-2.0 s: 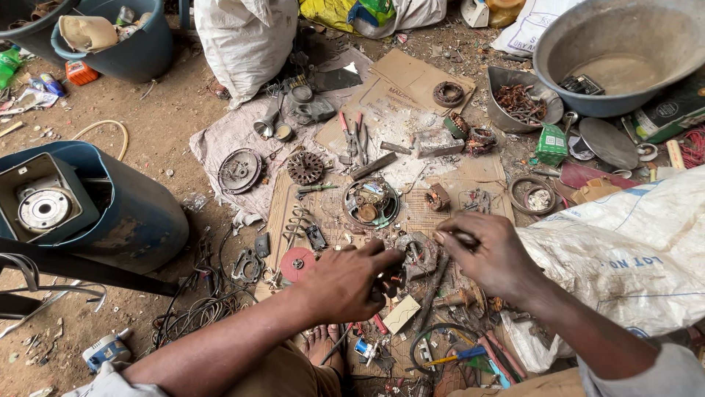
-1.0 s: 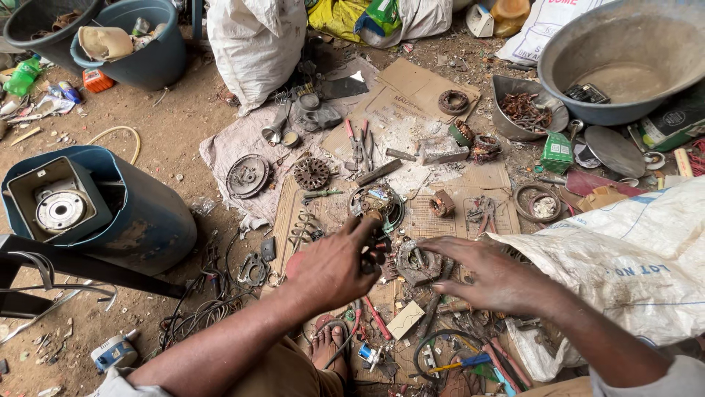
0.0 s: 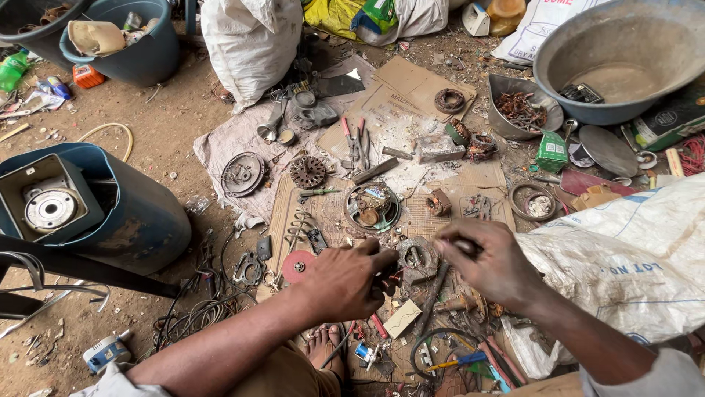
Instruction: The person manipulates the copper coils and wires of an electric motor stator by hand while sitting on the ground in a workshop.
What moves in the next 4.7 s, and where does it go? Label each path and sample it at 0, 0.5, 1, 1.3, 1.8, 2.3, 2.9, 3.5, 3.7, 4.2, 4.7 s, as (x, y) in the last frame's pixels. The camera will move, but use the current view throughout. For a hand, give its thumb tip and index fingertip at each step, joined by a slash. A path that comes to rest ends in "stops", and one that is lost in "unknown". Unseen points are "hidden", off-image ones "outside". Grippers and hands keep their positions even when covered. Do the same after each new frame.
motor stator with copper coils: (383, 277) (380, 275) (383, 262) (380, 256) (376, 259) (385, 277) (384, 253) (386, 265) (381, 256) (376, 260) (392, 257)
left hand: (377, 294)/(386, 266) (377, 289)/(396, 253) (369, 274)/(379, 229) (368, 274)/(371, 245) (372, 271)/(366, 252) (384, 281)/(374, 264) (385, 266)/(376, 228) (382, 275)/(386, 227) (371, 266)/(371, 222) (370, 267)/(369, 239) (383, 276)/(385, 235)
right hand: (442, 249)/(440, 247) (465, 229)/(461, 227) (413, 287)/(402, 266) (410, 290)/(406, 283) (434, 309)/(427, 300) (467, 255)/(453, 251) (411, 286)/(408, 290) (454, 261)/(441, 252) (456, 289)/(426, 290) (470, 285)/(448, 289) (412, 288)/(406, 283)

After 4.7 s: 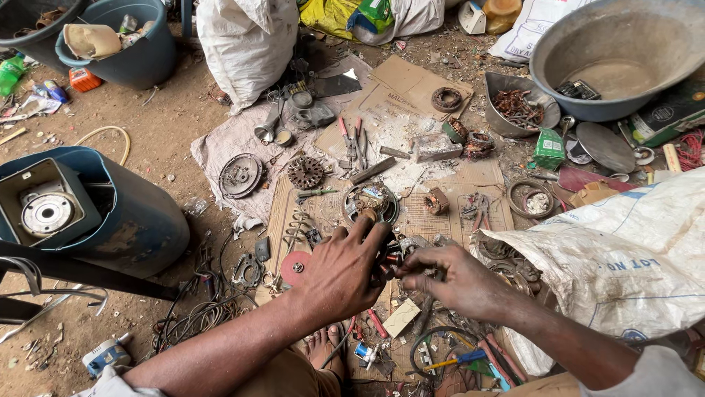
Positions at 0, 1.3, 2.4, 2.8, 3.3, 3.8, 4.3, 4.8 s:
motor stator with copper coils: (386, 256) (373, 255) (382, 250) (382, 258) (383, 263) (380, 268) (365, 247) (383, 261)
left hand: (377, 275)/(379, 233) (368, 257)/(369, 225) (383, 266)/(376, 219) (381, 279)/(394, 237) (380, 265)/(379, 229) (381, 291)/(401, 243) (373, 266)/(368, 221) (376, 268)/(379, 236)
right hand: (406, 286)/(400, 281) (455, 288)/(440, 281) (402, 268)/(396, 270) (427, 255)/(414, 250) (435, 269)/(424, 255) (459, 243)/(447, 233) (432, 286)/(423, 279) (421, 268)/(415, 266)

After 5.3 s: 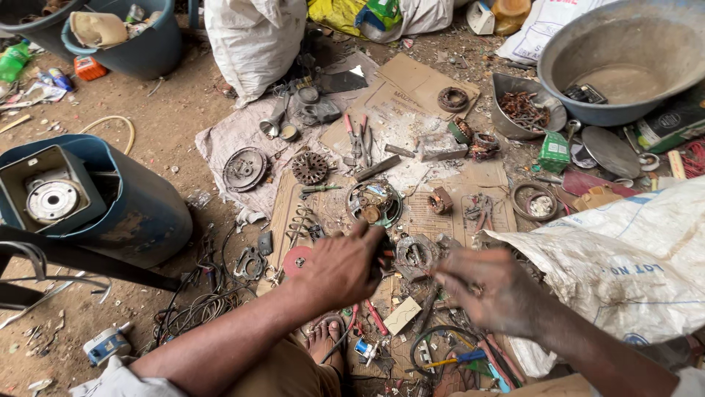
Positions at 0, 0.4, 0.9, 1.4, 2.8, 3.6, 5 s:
motor stator with copper coils: (380, 256) (383, 268) (391, 247) (385, 245) (384, 257) (392, 264) (377, 252)
left hand: (374, 267)/(374, 246) (374, 282)/(384, 255) (386, 268)/(392, 218) (375, 264)/(379, 217) (377, 275)/(384, 241) (382, 276)/(385, 243) (368, 264)/(366, 236)
right hand: (445, 280)/(438, 278) (464, 237)/(461, 235) (414, 280)/(406, 262) (423, 281)/(424, 277) (439, 247)/(437, 248) (424, 262)/(422, 259) (428, 293)/(416, 266)

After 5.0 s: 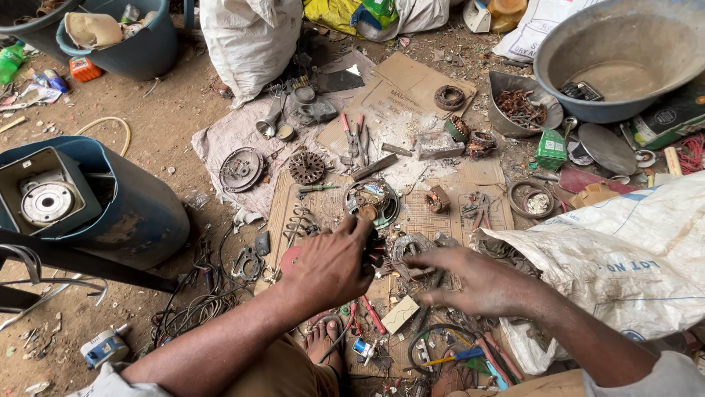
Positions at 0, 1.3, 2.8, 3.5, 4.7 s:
motor stator with copper coils: (371, 251) (370, 253) (373, 257) (380, 270) (382, 264)
left hand: (363, 264)/(360, 236) (366, 268)/(360, 236) (366, 270)/(363, 243) (372, 286)/(378, 264) (370, 279)/(374, 242)
right hand: (422, 292)/(410, 265) (444, 298)/(438, 303) (415, 290)/(415, 288) (437, 239)/(435, 238) (414, 263)/(412, 263)

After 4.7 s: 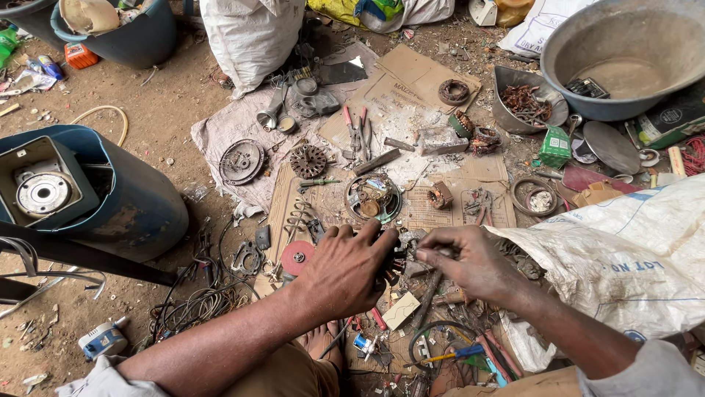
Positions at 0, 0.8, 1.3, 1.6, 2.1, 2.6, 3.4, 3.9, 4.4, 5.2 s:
left hand: (377, 276)/(381, 238) (373, 269)/(369, 244) (375, 275)/(383, 236) (379, 263)/(374, 243) (367, 265)/(368, 237) (381, 273)/(386, 234) (370, 264)/(371, 236) (379, 265)/(380, 225) (373, 266)/(377, 233) (383, 269)/(385, 236)
right hand: (421, 260)/(419, 260) (427, 310)/(427, 310) (417, 265)/(415, 265) (419, 284)/(420, 284) (426, 300)/(421, 296) (414, 275)/(412, 266) (437, 297)/(436, 296) (419, 288)/(405, 278) (424, 296)/(416, 292) (422, 284)/(415, 250)

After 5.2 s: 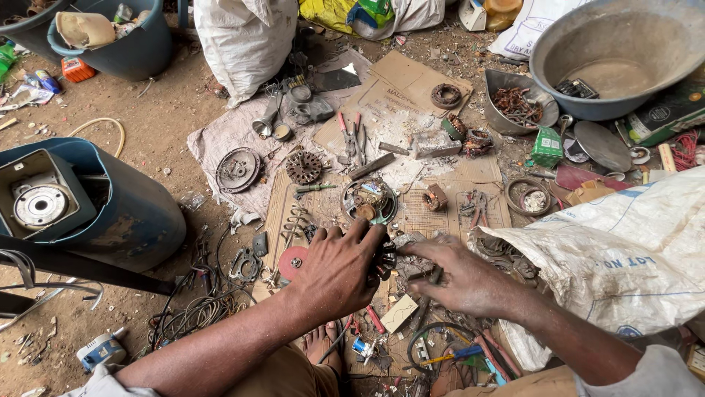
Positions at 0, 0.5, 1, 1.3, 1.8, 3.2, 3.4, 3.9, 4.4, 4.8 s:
motor stator with copper coils: (381, 259) (376, 253) (370, 250) (378, 263) (371, 256) (377, 243) (365, 233) (357, 232) (352, 219) (365, 230)
left hand: (373, 270)/(373, 237) (366, 261)/(365, 234) (359, 263)/(358, 232) (365, 282)/(377, 237) (370, 272)/(382, 231) (382, 277)/(382, 204) (364, 261)/(363, 194) (363, 258)/(355, 192) (357, 252)/(339, 185) (354, 255)/(353, 201)
right hand: (412, 283)/(404, 250) (409, 284)/(411, 286) (421, 298)/(419, 296) (445, 235)/(444, 233) (461, 219)/(459, 220) (411, 257)/(397, 248) (407, 289)/(392, 281) (430, 269)/(415, 263) (446, 258)/(437, 256) (390, 275)/(385, 260)

